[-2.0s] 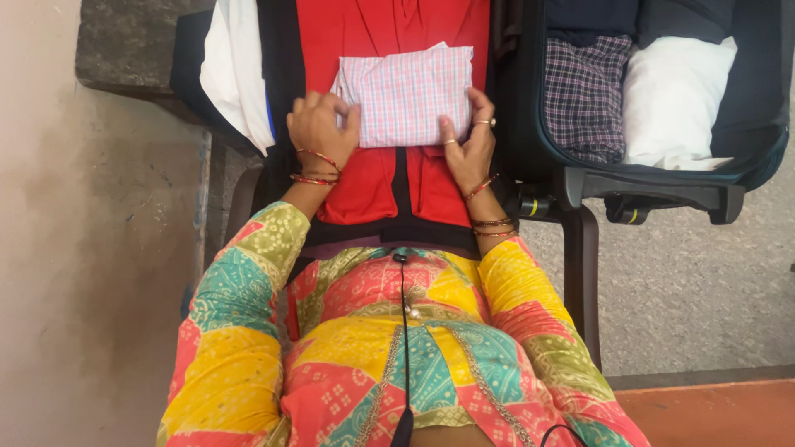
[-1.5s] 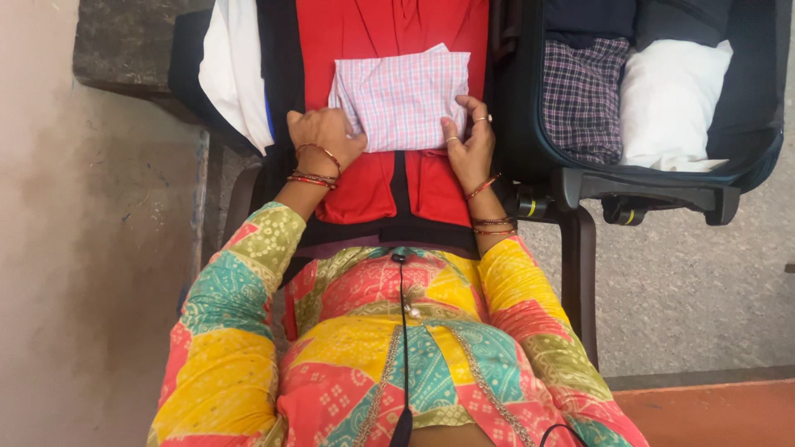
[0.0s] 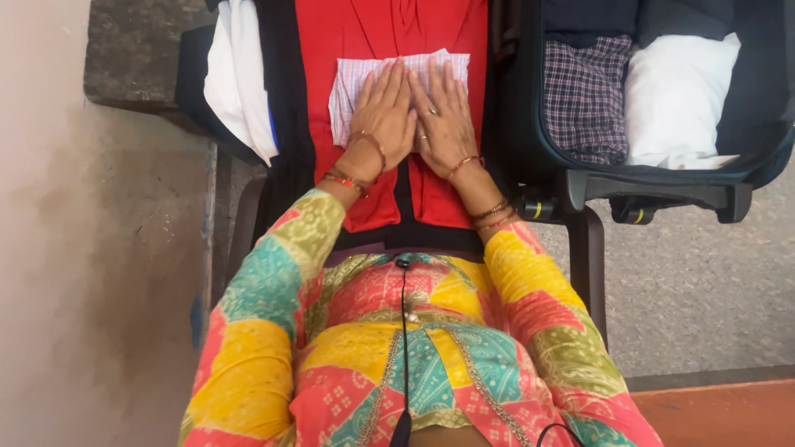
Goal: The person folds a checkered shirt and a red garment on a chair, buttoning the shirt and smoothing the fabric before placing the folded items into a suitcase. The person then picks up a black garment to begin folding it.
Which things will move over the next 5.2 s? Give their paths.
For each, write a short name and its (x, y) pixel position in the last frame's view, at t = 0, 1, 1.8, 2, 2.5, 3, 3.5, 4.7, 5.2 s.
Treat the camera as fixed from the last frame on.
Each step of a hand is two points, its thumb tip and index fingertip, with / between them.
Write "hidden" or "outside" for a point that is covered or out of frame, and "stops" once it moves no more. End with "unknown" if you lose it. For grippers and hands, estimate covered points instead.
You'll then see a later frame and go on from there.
pink and white checkered shirt: (399, 99) (397, 100) (391, 98) (396, 99) (397, 83) (435, 32) (674, 46) (578, 82) (591, 94)
left hand: (413, 115)/(400, 69) (375, 136)/(332, 91) (381, 126)/(386, 135) (392, 126)/(388, 128) (411, 95)/(402, 83) (401, 37)/(440, 22) (627, 0)/outside (536, 131)/(560, 90) (453, 144)/(433, 91)
right hand: (420, 117)/(422, 70) (403, 121)/(448, 63) (407, 113)/(448, 57) (404, 122)/(423, 71) (415, 115)/(426, 78) (467, 72)/(492, 28) (693, 73)/(779, 27) (543, 164)/(559, 104) (565, 143)/(580, 104)

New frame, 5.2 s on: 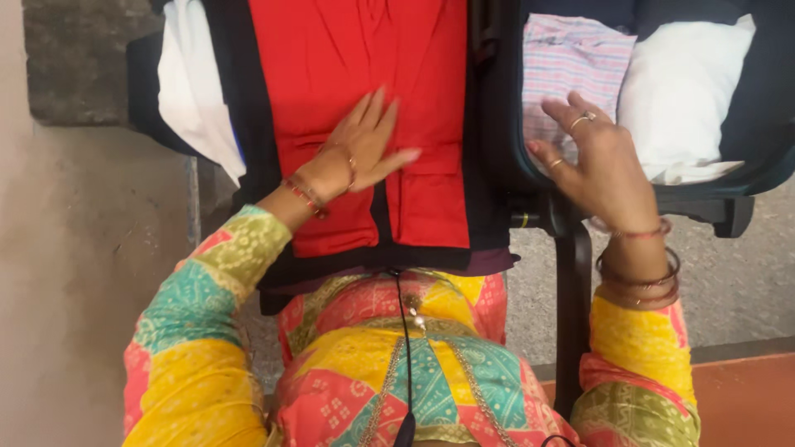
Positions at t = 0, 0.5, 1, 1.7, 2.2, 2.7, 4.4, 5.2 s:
red leggings: (366, 68) (366, 68) (354, 93) (335, 106) (350, 113) (352, 126) (415, 67) (408, 74)
left hand: (417, 155)/(394, 99) (337, 164)/(311, 122) (310, 149)/(306, 140) (354, 197)/(351, 188) (316, 132)/(280, 106) (292, 80)/(262, 69) outside outside
right hand: (531, 153)/(544, 110) (428, 176)/(415, 144) (426, 159)/(415, 150) (376, 207)/(379, 170) (393, 301)/(395, 283) (404, 337)/(410, 318) (400, 262)/(392, 257) (404, 267)/(396, 260)

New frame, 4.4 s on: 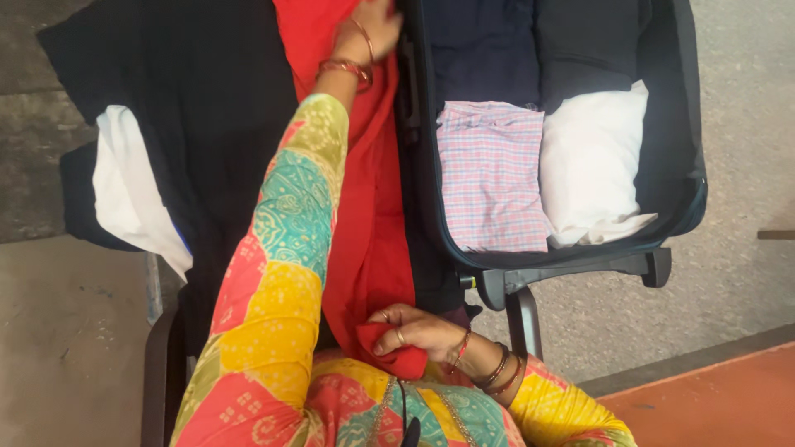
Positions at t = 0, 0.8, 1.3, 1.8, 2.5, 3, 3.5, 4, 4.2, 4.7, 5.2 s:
red leggings: (370, 161) (364, 170) (363, 174) (341, 125) (372, 149) (344, 206) (326, 211) (337, 177) (341, 180) stops
left hand: (393, 10)/outside (342, 60)/(324, 46) (312, 62)/(318, 58) (263, 17)/outside (372, 229)/(362, 207) (355, 279)/(381, 279) (337, 322)/(346, 313) (353, 326)/(360, 323) (352, 331)/(363, 324) (335, 303)/(311, 267) (320, 236)/(309, 239)
right hand: (377, 352)/(369, 348) (382, 355)/(374, 348) (391, 362)/(383, 350) (404, 333)/(396, 314) (417, 345)/(394, 322) (413, 397)/(395, 373) (396, 365)/(391, 349) (340, 214)/(343, 187) (371, 186)/(366, 178) (378, 228)/(371, 210) (384, 242)/(389, 220)

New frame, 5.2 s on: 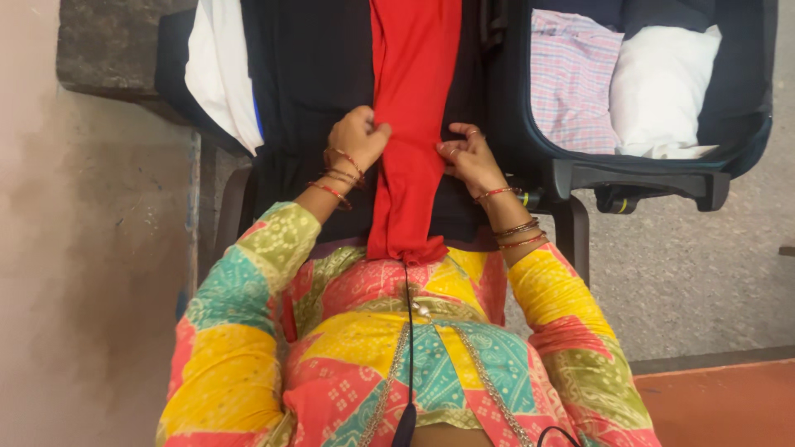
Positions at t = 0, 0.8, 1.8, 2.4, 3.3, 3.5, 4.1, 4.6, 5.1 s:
red leggings: (412, 87) (420, 95) (415, 95) (416, 97) (416, 105) (407, 120) (404, 87) (404, 94) (405, 97)
left hand: (387, 126)/(375, 130) (407, 202)/(419, 191) (407, 215)/(415, 210) (407, 233)/(411, 212) (381, 247)/(397, 240) (387, 264)/(401, 258) (397, 187)/(390, 170) (399, 206)/(391, 187) (386, 213)/(390, 195)
right hand: (443, 147)/(449, 130) (442, 182)/(436, 185) (440, 221)/(433, 190) (453, 236)/(447, 197) (454, 255)/(431, 240) (456, 268)/(435, 264) (439, 170)/(434, 164) (428, 193)/(426, 162) (439, 221)/(415, 186)

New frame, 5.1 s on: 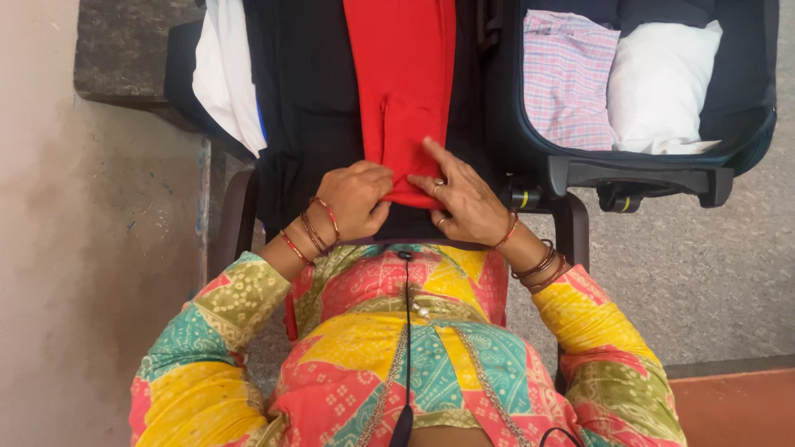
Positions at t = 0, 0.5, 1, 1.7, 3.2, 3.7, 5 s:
red leggings: (404, 87) (406, 104) (400, 103) (399, 80) (398, 88) stops
left hand: (385, 204)/(390, 187) (401, 259)/(404, 210) (385, 239)/(373, 224) (390, 173)/(367, 141) (394, 186)/(387, 150) (394, 209)/(396, 167) (384, 193)/(397, 168)
right hand: (438, 212)/(414, 177) (437, 216)/(432, 215) (438, 252)/(426, 226) (429, 165)/(431, 139) (422, 181)/(427, 144) (414, 221)/(404, 167) (424, 207)/(409, 173)

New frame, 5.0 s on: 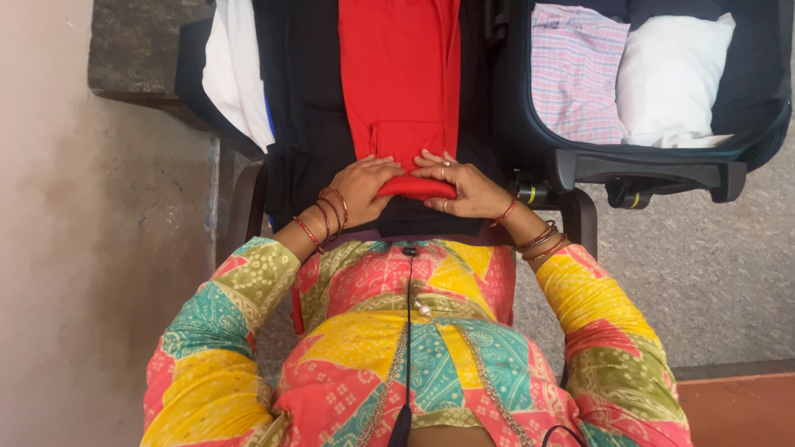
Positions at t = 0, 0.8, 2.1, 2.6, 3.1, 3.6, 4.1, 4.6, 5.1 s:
red leggings: (400, 93) (400, 94) (410, 107) (409, 92) (405, 100) stops
left hand: (388, 195)/(401, 170) (389, 194)/(401, 168) (398, 195)/(391, 182) (405, 174)/(386, 165) (382, 150)/(369, 133) (362, 147)/(348, 115) (392, 140)/(381, 99) (398, 157)/(364, 112) (378, 190)/(370, 138)
right hand: (429, 209)/(413, 175) (429, 203)/(412, 174) (448, 221)/(436, 194) (457, 142)/(453, 128) (442, 166)/(436, 142) (443, 162)/(447, 141) (437, 141)/(453, 106) (427, 142)/(429, 100) (420, 177)/(434, 130)

